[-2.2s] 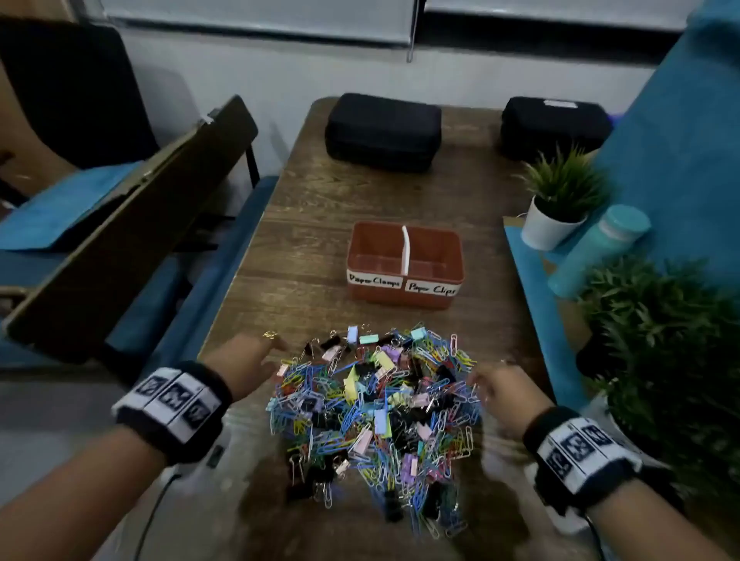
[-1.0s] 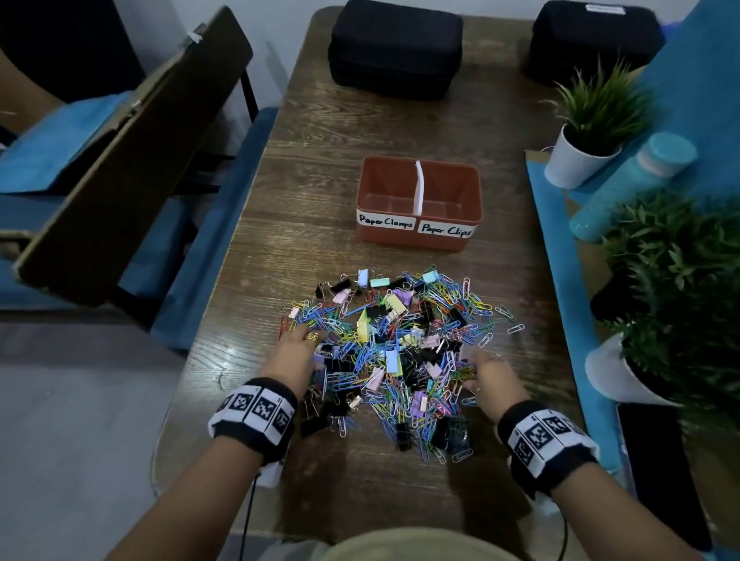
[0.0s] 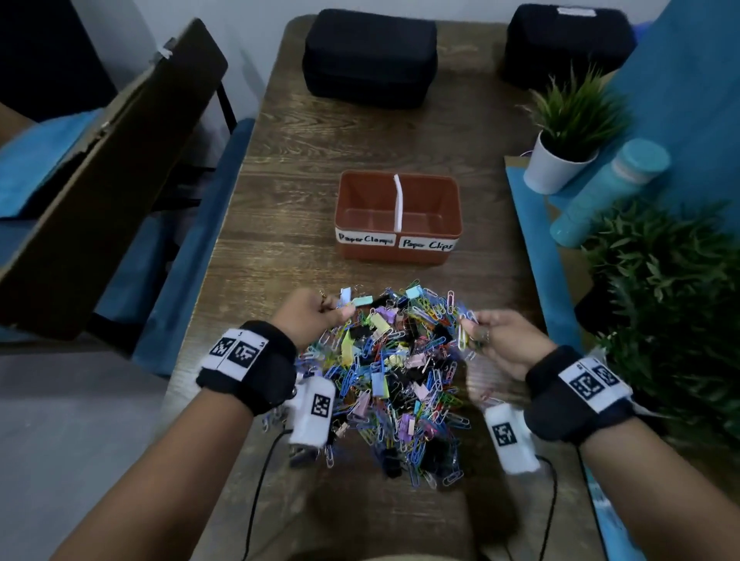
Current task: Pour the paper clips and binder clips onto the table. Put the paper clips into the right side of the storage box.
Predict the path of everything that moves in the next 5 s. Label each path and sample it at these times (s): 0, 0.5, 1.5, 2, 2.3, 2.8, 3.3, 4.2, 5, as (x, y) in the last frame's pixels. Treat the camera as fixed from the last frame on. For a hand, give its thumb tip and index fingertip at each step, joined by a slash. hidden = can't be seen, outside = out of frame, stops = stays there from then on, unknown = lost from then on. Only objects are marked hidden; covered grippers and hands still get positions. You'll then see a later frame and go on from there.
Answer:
small bunch of colored paper clips: (469, 335) (442, 198) (428, 223) (428, 223) (428, 223) (428, 223) (428, 223) hidden hidden
bunch of mostly blue paper clips: hidden hidden hidden hidden (452, 397) (464, 398) (465, 381) (434, 218) (424, 221)
left hand: (353, 309)/(321, 320) (436, 174)/(417, 188) (402, 386)/(394, 376) (452, 409)/(428, 394) (413, 425)/(410, 417) (444, 419)/(436, 392) (449, 388)/(434, 383) (441, 207)/(440, 201) (426, 412)/(423, 399)
right hand: (460, 326)/(458, 328) (442, 187)/(448, 198) (446, 396)/(438, 375) (473, 418)/(439, 377) (490, 402)/(474, 384) (486, 414)/(473, 387) (492, 385)/(486, 380) (468, 237)/(460, 238) (446, 458)/(443, 428)

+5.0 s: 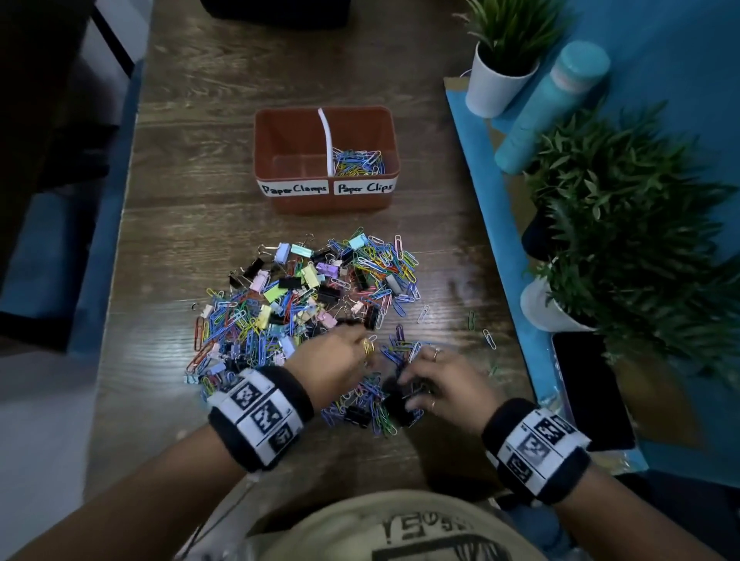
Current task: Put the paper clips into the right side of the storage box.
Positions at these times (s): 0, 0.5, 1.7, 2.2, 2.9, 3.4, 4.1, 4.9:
large black binder clip: (399, 407) (397, 411) (449, 273) stops
left hand: (377, 365)/(375, 352) (362, 421)/(354, 404) (339, 398)/(337, 373) (281, 399)/(294, 387) (194, 413)/(176, 392) (239, 452)/(235, 461) (237, 459)/(236, 446) (260, 515)/(255, 449)
right hand: (402, 405)/(397, 377) (399, 426)/(382, 389) (395, 406)/(375, 389) (382, 415)/(359, 394) (337, 371)/(330, 369) (290, 455)/(267, 454) (300, 438)/(279, 418) (336, 435)/(335, 429)

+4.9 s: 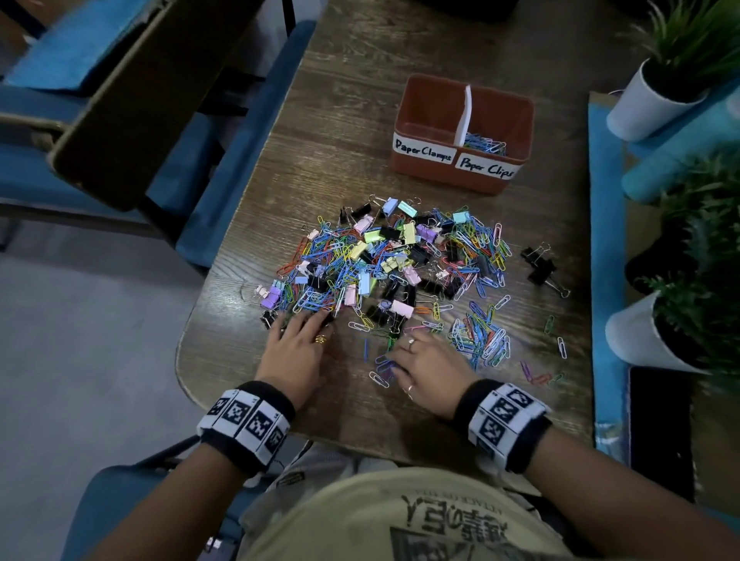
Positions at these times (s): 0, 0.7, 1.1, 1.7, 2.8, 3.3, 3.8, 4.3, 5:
large bunch of colored paper clips: hidden (429, 369) (429, 369) (429, 369) (429, 369) (442, 358) (448, 344) (449, 337) (520, 130)
left hand: (309, 416)/(318, 362) (358, 390)/(371, 377) (371, 378)/(365, 369) (386, 351)/(387, 328) (416, 330)/(425, 316) (393, 400)/(385, 344) (446, 386)/(424, 341) (417, 334)/(424, 321) (511, 126)/(495, 130)
right hand: (395, 374)/(393, 371) (429, 323)/(397, 304) (435, 351)/(403, 329) (437, 316)/(410, 285) (456, 336)/(453, 305) (475, 364)/(516, 327) (446, 368)/(456, 326) (485, 353)/(467, 330) (535, 141)/(530, 145)

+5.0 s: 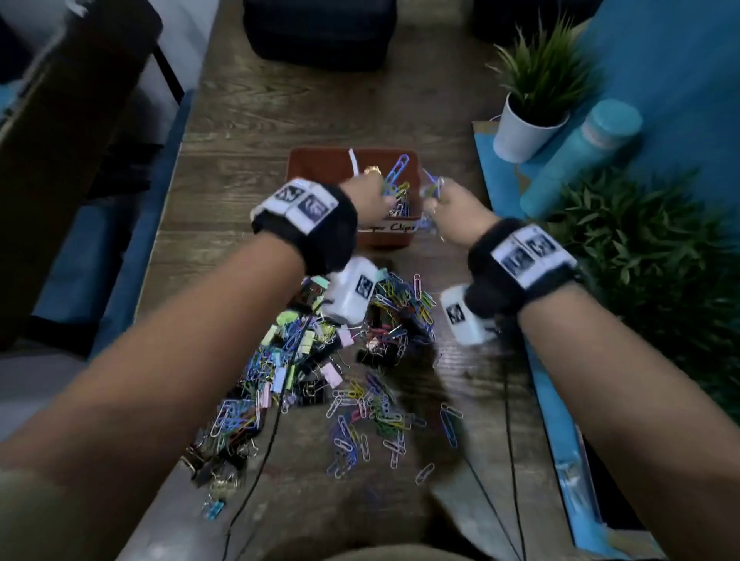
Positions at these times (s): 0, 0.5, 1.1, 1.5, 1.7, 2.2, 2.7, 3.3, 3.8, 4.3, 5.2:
black binder clip: hidden hidden hidden hidden hidden hidden (434, 266) (478, 254) stops
large bunch of colored paper clips: (402, 194) (384, 201) stops
left hand: (392, 195)/(380, 196) (373, 167)/(382, 160) (370, 455)/(356, 414) (393, 378)/(387, 368) (391, 367)/(379, 356) (368, 352)/(357, 344) (358, 313)/(363, 299) (398, 306)/(383, 292) (376, 310)/(376, 295) (354, 330)/(367, 319) (344, 314)/(341, 314)
right hand: (421, 200)/(417, 206) (409, 171)/(412, 163) (427, 419)/(411, 389) (438, 375)/(417, 337) (438, 390)/(418, 366) (416, 335)/(402, 310) (439, 272)/(443, 250) (423, 346)/(398, 324) (425, 336)/(413, 326) (413, 316)/(390, 295) (412, 299)/(385, 270)

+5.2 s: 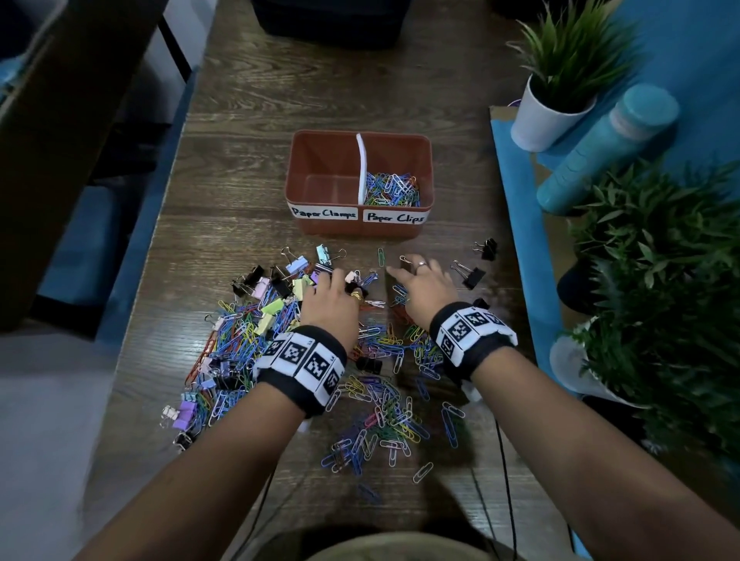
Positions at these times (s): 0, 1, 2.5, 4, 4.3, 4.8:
black binder clip: (369, 364) (369, 364) (369, 364) (369, 364) (369, 364) (351, 380)
bunch of multicolored paper clips: hidden (373, 303) (412, 220) (392, 189) stops
left hand: (346, 308)/(343, 307) (335, 284)/(309, 278) (396, 227)/(382, 218) (336, 314)/(332, 312) (364, 327)/(340, 320) (351, 362)/(343, 370)
right hand: (417, 294)/(390, 263) (387, 303)/(369, 292) (433, 230)/(429, 223) (415, 286)/(386, 252) (459, 355)/(406, 322) (415, 379)/(369, 339)

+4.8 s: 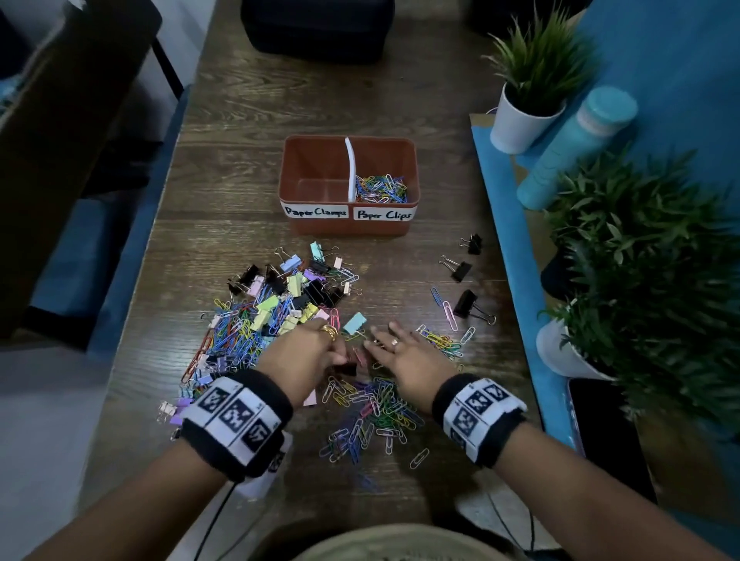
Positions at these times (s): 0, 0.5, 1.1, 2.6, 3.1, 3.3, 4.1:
mint green binder clip: (355, 324) (355, 324) (371, 324) (422, 277) stops
black binder clip: (346, 368) (390, 281) stops
left hand: (345, 351)/(337, 359) (381, 309)/(372, 288) (360, 319)/(358, 321) (353, 355)/(334, 353) (345, 351)/(331, 362) (320, 352)/(309, 361) (326, 371)/(317, 366)
right hand: (408, 368)/(362, 332) (455, 338)/(430, 304) (434, 341)/(413, 303) (384, 325)/(369, 318) (377, 331)/(336, 314) (370, 333)/(332, 309) (404, 357)/(371, 342)

